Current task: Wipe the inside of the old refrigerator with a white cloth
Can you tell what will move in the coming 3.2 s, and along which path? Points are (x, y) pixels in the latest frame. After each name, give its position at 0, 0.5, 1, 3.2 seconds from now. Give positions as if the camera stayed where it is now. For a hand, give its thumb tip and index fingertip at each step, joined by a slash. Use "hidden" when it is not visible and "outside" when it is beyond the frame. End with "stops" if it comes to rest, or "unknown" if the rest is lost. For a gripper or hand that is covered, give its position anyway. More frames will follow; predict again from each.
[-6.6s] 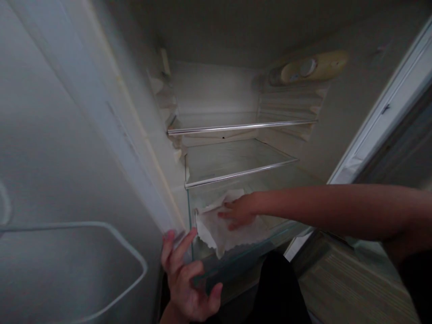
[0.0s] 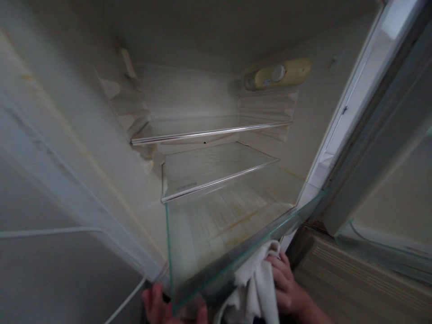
white cloth: (255, 286) (261, 213) (222, 210) (273, 223)
clear greenish plastic crisper drawer: (231, 225) (226, 200) (220, 182) (217, 182)
left hand: (200, 293)/(168, 299) (193, 260)/(159, 258) (189, 255)/(162, 254) unknown
right hand: (263, 290)/(257, 284) (249, 223)/(263, 206) (221, 210)/(231, 203) (271, 232)/(272, 213)

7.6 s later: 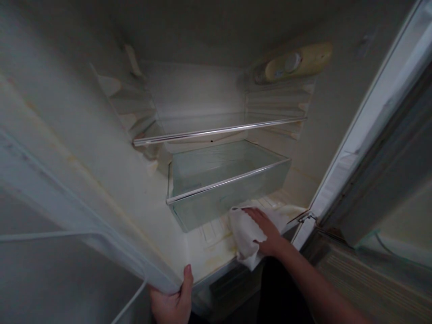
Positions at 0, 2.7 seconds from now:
white cloth: (251, 233) outside
left hand: (189, 264)/(170, 263) outside
right hand: (249, 239)/(242, 212) outside

